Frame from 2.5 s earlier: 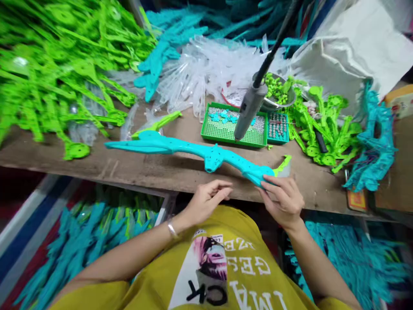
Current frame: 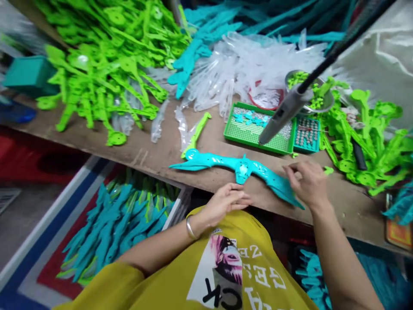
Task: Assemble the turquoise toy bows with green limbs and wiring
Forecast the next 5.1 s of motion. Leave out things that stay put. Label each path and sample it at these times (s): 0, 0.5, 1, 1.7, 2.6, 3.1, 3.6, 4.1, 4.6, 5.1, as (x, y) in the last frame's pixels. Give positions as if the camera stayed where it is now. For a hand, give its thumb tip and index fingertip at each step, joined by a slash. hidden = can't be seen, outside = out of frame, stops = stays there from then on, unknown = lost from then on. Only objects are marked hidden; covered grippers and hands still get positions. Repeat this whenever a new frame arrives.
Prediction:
turquoise toy bow with green limbs: (243, 169) (237, 163) (231, 175) (248, 175) (242, 176) (238, 173) (235, 171) (229, 175) (229, 174) (228, 172)
left hand: (246, 192)/(243, 188) (190, 163)/(198, 165) (202, 171)/(210, 171) (199, 172)/(200, 167) (239, 189)/(245, 169) (236, 177)/(236, 165) (233, 179)/(236, 163) (282, 207)/(301, 181) (294, 193)/(289, 186) (307, 197)/(304, 186)
right hand: (284, 167)/(287, 171) (224, 166)/(214, 156) (164, 142)/(182, 149) (231, 157)/(231, 147) (293, 197)/(293, 183) (307, 197)/(310, 178) (311, 193)/(309, 179) (304, 193)/(296, 186) (302, 195)/(295, 185) (321, 198)/(324, 183)

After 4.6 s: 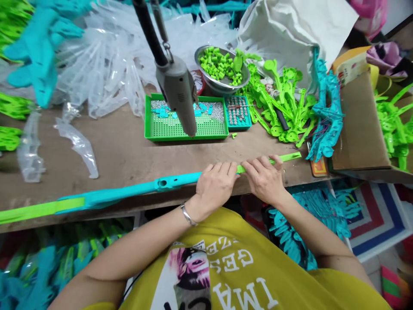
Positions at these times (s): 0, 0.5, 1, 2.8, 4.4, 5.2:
turquoise toy bow with green limbs: (165, 183) (163, 182) (166, 184) (196, 167) (206, 168) (200, 174)
left hand: (238, 175)/(234, 170) (251, 173)/(246, 164) (256, 170)/(250, 170) (59, 200)/(80, 196) (128, 167)/(130, 163) (181, 178)/(182, 172)
right hand: (246, 173)/(239, 167) (259, 171)/(261, 155) (260, 171)/(263, 163) unknown

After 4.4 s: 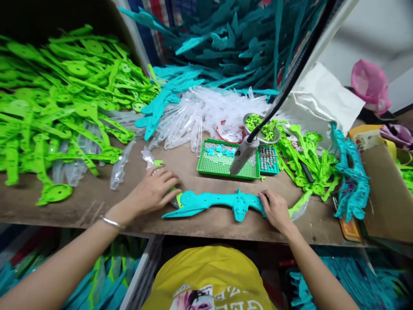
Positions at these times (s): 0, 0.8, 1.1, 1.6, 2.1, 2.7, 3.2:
turquoise toy bow with green limbs: (240, 204) (233, 208) stops
left hand: (182, 191)/(182, 187) (216, 208)/(217, 203) (223, 212)/(225, 198) (244, 213)/(245, 193) (245, 215)/(247, 193) (245, 216)/(249, 190) (245, 215)/(245, 188)

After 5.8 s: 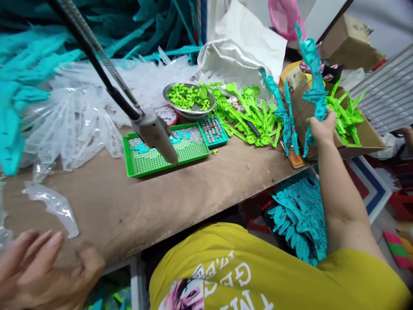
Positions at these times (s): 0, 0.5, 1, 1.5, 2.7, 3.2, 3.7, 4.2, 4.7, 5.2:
turquoise bow half-shell with wiring: (274, 129) (256, 154) (236, 179) (238, 173) (182, 192) stops

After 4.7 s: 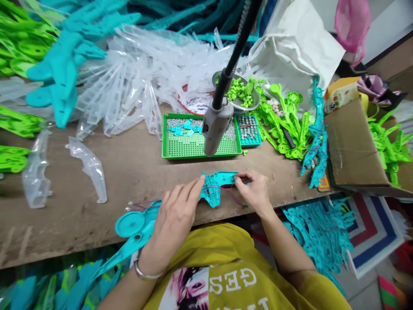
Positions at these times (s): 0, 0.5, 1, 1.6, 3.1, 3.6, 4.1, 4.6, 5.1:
left hand: (195, 197)/(206, 177) (199, 195)/(207, 176) (199, 197)/(204, 177) (200, 197)/(204, 176) (230, 209)/(229, 209) (239, 208)/(230, 203) (236, 209)/(228, 201) stops
right hand: (238, 178)/(234, 179) (258, 146)/(252, 142) (242, 162)/(240, 161) (236, 179)/(232, 179) (240, 206)/(239, 201) (238, 210)/(241, 201) (236, 211)/(240, 203) (236, 208)/(237, 203) (236, 209)/(240, 201)

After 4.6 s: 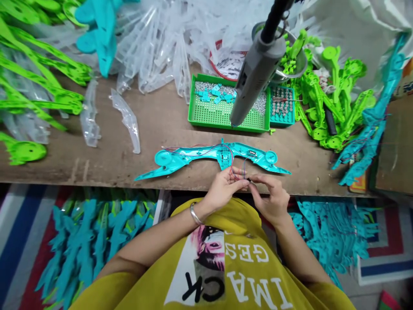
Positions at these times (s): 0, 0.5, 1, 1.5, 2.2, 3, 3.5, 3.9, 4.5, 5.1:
left hand: (253, 184)/(244, 175) (252, 183)/(244, 174) (254, 186)/(245, 175) (253, 187)/(249, 175) (253, 182)/(245, 174) (246, 186)/(241, 172) (233, 172)/(228, 132) (231, 174)/(228, 137) (246, 185)/(244, 184) (260, 180)/(255, 175)
right hand: (252, 184)/(255, 178) (251, 185)/(257, 177) (254, 182)/(259, 177) (253, 188)/(260, 181) (253, 181)/(257, 177) (262, 173)/(260, 170) (262, 153)/(266, 158) (258, 153)/(255, 155) (252, 182)/(249, 181) (257, 183)/(256, 180)

